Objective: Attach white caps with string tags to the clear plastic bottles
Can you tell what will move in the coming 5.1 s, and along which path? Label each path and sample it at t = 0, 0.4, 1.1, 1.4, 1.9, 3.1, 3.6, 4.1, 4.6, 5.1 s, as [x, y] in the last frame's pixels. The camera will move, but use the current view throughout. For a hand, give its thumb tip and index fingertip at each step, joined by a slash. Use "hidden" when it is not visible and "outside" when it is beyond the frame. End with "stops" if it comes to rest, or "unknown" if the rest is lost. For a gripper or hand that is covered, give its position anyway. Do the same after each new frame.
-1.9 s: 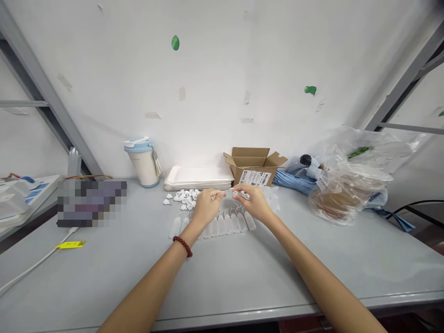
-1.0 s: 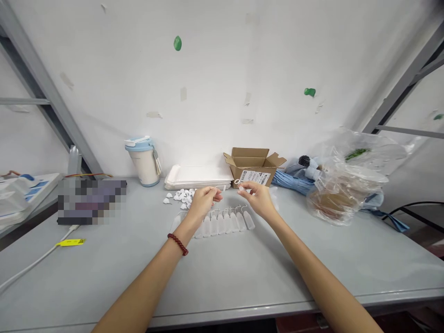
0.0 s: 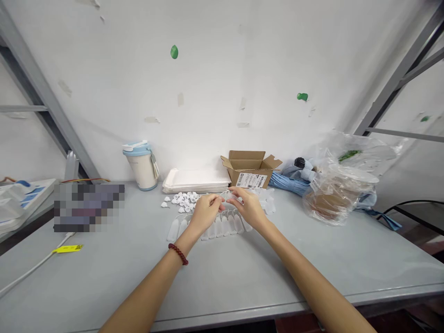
clear plastic bottle: [230, 197] [229, 197] [228, 200] [229, 200] [229, 199] [229, 203] [205, 239] [163, 274] [164, 267] [165, 266]
white cap with string tag: [222, 197] [222, 201] [220, 198] [222, 198] [221, 195] [229, 187] [204, 213] [171, 248] stops
left hand: [221, 198]/[226, 204] [223, 201]/[229, 208] [227, 198]/[230, 200] [227, 202]/[229, 202] [224, 197]/[223, 202] [233, 212]/[233, 193] [203, 246]/[213, 222] [159, 287]/[173, 257] [158, 281]/[171, 249] [183, 216]/[191, 213]
right hand: [229, 199]/[226, 190] [230, 197]/[227, 192] [227, 202]/[226, 194] [225, 205]/[224, 195] [229, 202]/[225, 194] [231, 195]/[226, 195] [208, 230]/[202, 229] [193, 271]/[182, 262] [189, 280]/[180, 268] [201, 246]/[196, 249]

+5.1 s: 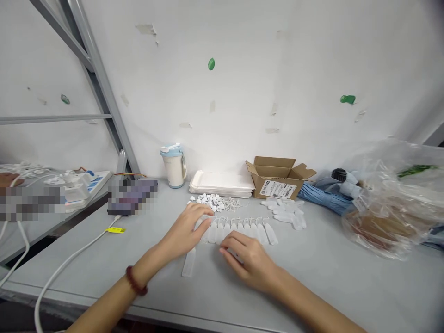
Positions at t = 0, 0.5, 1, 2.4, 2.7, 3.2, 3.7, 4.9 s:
white cap with string tag: hidden hidden hidden [224, 200] [224, 198] [229, 197] [225, 198] [239, 200]
left hand: [210, 217]/[216, 216] [223, 207]/[232, 209] [218, 202]/[229, 194] [224, 205]/[231, 186] [228, 201]/[235, 181] [227, 204]/[230, 180] [223, 200]/[230, 183] [235, 202]/[242, 197]
right hand: [225, 250]/[220, 252] [270, 206]/[261, 202] [270, 206]/[264, 202] [263, 206]/[254, 199] [260, 207]/[251, 200] [259, 207]/[251, 201] [257, 210]/[249, 202] [250, 214]/[243, 201]

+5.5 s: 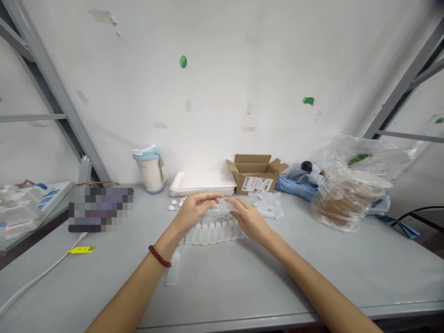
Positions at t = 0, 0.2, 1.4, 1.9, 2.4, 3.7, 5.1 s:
clear plastic bottle: [231, 207] [231, 209] [230, 213] [231, 213] [226, 210] [184, 270] [179, 271]
white cap with string tag: [221, 199] [221, 203] [224, 211] [226, 212] [223, 202] [190, 250] [189, 248]
left hand: [216, 201]/[223, 196] [219, 202]/[225, 199] [228, 211]/[231, 214] [227, 211]/[230, 215] [221, 207]/[225, 196] [176, 283]/[188, 256] [173, 284]/[183, 253]
right hand: [233, 211]/[224, 201] [232, 211]/[225, 203] [227, 216]/[226, 213] [227, 217]/[226, 214] [228, 213]/[225, 207] [221, 221]/[219, 226] [191, 319]/[178, 273]

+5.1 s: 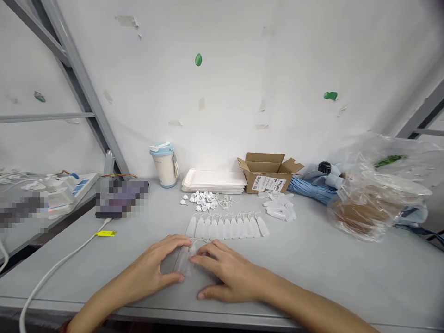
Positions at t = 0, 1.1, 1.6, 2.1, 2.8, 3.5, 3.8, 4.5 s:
clear plastic bottle: hidden hidden hidden hidden [271, 207] [230, 211] stops
left hand: [183, 273]/[193, 245] [211, 202]/[222, 205] [206, 204]/[224, 198] [200, 195]/[212, 188] [202, 196]/[215, 191] [220, 209]/[236, 201] [221, 209]/[239, 202] [225, 211]/[239, 203]
right hand: [199, 307]/[188, 263] [250, 202]/[245, 203] [282, 201]/[271, 200] [283, 206]/[274, 207] [282, 211]/[274, 207] [234, 217]/[233, 209] [235, 216]/[233, 203] [236, 213]/[234, 195]

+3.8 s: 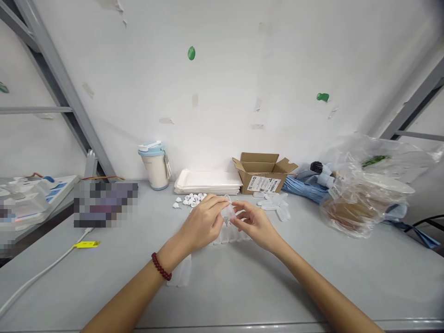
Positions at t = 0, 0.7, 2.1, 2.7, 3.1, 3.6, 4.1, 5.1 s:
clear plastic bottle: [228, 214] [230, 214] [230, 214] [230, 217] [229, 214] [229, 219] [207, 258] [194, 273]
white cap with string tag: [228, 200] [231, 202] [229, 200] [227, 207] [228, 201] [233, 209] [212, 236] [204, 250]
left hand: [218, 213]/[236, 204] [221, 215]/[237, 206] [222, 213]/[235, 209] [232, 209]/[231, 216] [227, 208]/[231, 200] [233, 228]/[241, 209] [200, 271]/[212, 241] [202, 252]/[210, 236]
right hand: [232, 219]/[230, 206] [233, 216]/[230, 197] [233, 218]/[236, 207] [228, 224]/[237, 214] [231, 219]/[230, 206] [230, 216]/[230, 211] [239, 207]/[235, 208] [256, 198]/[252, 198]

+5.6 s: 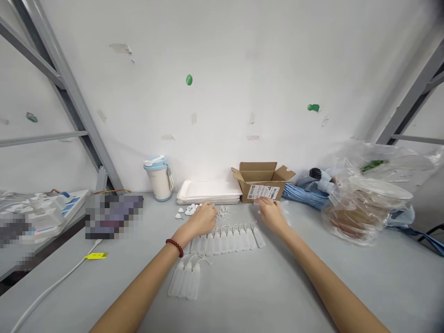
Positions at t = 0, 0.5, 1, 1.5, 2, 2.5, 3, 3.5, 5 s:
clear plastic bottle: hidden hidden hidden hidden hidden [241, 213] [231, 223] [229, 225] [232, 224]
white cap with string tag: hidden hidden [204, 205] [205, 201] [209, 209] [213, 212] [222, 219] [223, 220] [233, 212]
left hand: [211, 217]/[219, 219] [208, 219]/[219, 221] [204, 205]/[211, 204] [208, 204]/[207, 197] [210, 207]/[209, 207] [220, 214]/[221, 208] [224, 221]/[225, 227] [224, 222]/[227, 228] [234, 233]/[238, 217]
right hand: [262, 205]/[254, 202] [266, 207]/[254, 202] [259, 205]/[251, 202] [259, 206]/[256, 206] [257, 209]/[253, 212] [242, 215]/[242, 206] [231, 226]/[229, 218] [231, 228]/[224, 218] [230, 222]/[231, 216]

